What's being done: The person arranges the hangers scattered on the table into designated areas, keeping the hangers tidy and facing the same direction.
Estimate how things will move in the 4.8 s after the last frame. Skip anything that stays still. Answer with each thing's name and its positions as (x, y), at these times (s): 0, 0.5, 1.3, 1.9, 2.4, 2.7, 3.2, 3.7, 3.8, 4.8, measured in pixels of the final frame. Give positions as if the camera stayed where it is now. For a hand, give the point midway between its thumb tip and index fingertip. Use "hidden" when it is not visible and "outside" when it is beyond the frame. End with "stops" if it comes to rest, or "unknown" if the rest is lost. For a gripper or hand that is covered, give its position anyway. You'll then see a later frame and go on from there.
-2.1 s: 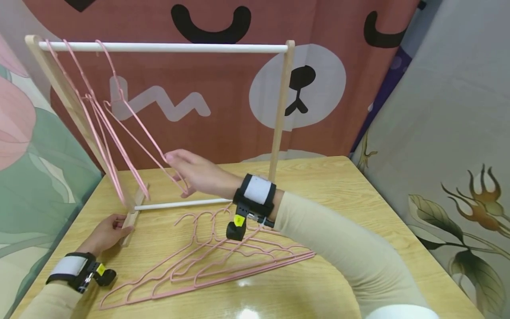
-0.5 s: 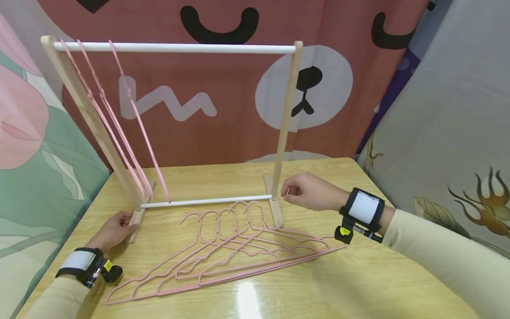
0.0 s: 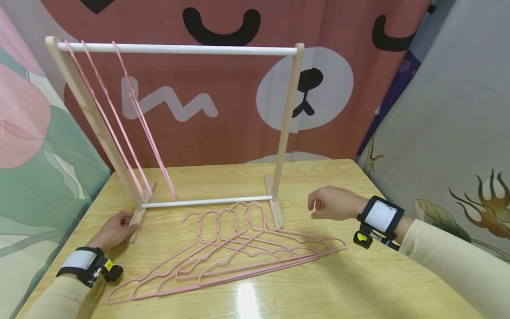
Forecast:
right hand: (313, 216) (329, 232) (330, 243) (331, 243) (332, 242) (332, 240) (326, 239) (327, 240) (327, 240) (332, 233)

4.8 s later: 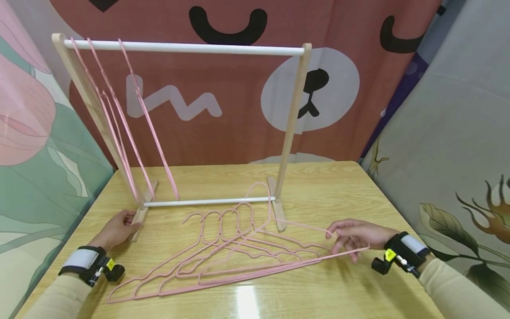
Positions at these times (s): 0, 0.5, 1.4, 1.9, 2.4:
pink wire hanger: (273, 244) (278, 207) (262, 174) (247, 143) (221, 119)
right hand: (336, 236) (338, 216) (319, 195) (301, 172) (275, 153)

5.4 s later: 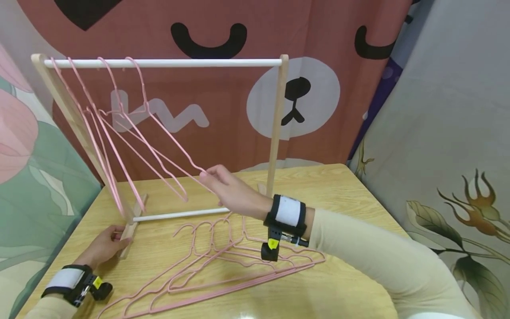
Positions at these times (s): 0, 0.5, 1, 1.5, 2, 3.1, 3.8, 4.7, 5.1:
right hand: (204, 176) (243, 182) (275, 213) (295, 235) (305, 249) (307, 255) (304, 251) (297, 242) (297, 240)

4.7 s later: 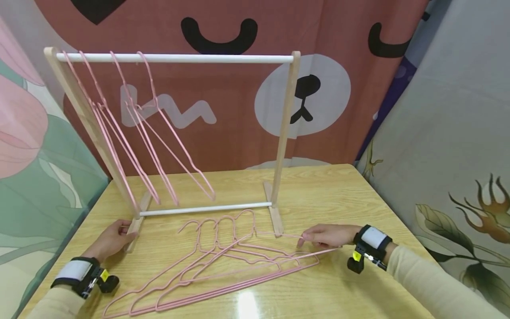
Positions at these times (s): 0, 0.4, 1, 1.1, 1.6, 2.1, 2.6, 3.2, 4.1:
pink wire hanger: (256, 251) (256, 251) (255, 249) (254, 245) (254, 236) (258, 209) (257, 169) (246, 129) (218, 113)
right hand: (303, 242) (303, 241) (307, 238) (307, 235) (310, 229) (315, 212) (312, 183) (301, 151) (268, 134)

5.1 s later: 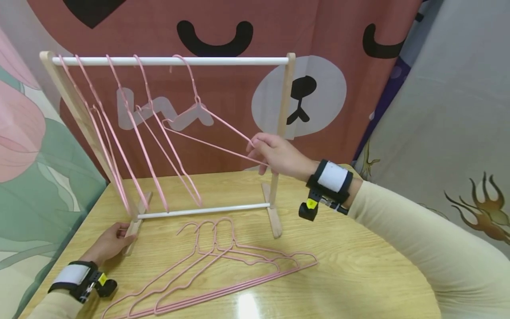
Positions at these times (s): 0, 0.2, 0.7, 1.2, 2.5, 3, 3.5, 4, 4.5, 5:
right hand: (253, 147) (253, 151) (248, 159) (250, 166) (284, 202) (294, 241) (299, 254) (299, 250) (292, 249) (298, 247)

